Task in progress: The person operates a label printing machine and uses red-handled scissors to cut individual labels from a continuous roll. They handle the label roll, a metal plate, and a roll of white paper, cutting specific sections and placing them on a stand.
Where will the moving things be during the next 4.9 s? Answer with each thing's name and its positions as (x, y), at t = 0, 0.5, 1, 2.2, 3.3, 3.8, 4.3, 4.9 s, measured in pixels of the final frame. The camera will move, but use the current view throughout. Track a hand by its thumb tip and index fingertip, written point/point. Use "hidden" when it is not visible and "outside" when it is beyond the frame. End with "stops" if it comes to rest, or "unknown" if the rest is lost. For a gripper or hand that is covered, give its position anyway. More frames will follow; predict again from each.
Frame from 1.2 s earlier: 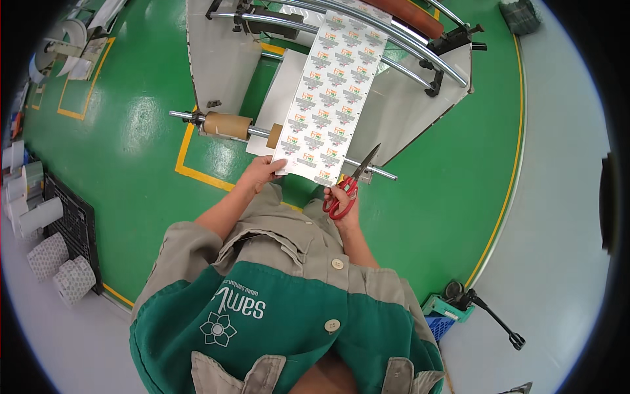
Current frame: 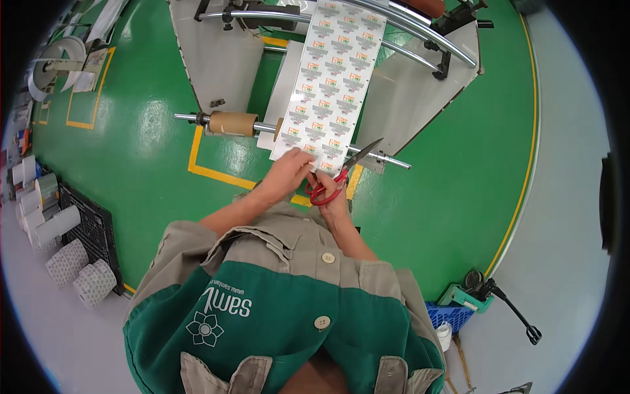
printed white label strip: (331, 87) (332, 78) (333, 87) (333, 92) (329, 97) (329, 90) (336, 80) (338, 76)
left hand: (308, 166)/(311, 161) (314, 170)/(312, 168) (311, 163)/(311, 161) (287, 150)/(284, 143) (291, 156)/(282, 149) (300, 164)/(299, 161) (303, 164)/(302, 160) (315, 161)/(312, 156)
right hand: (320, 171)/(328, 160) (318, 175)/(326, 164) (320, 177)/(329, 162) (326, 178)/(331, 166) (318, 169)/(320, 163) (311, 166)/(316, 162) (314, 166)/(318, 161) (327, 164)/(322, 163)

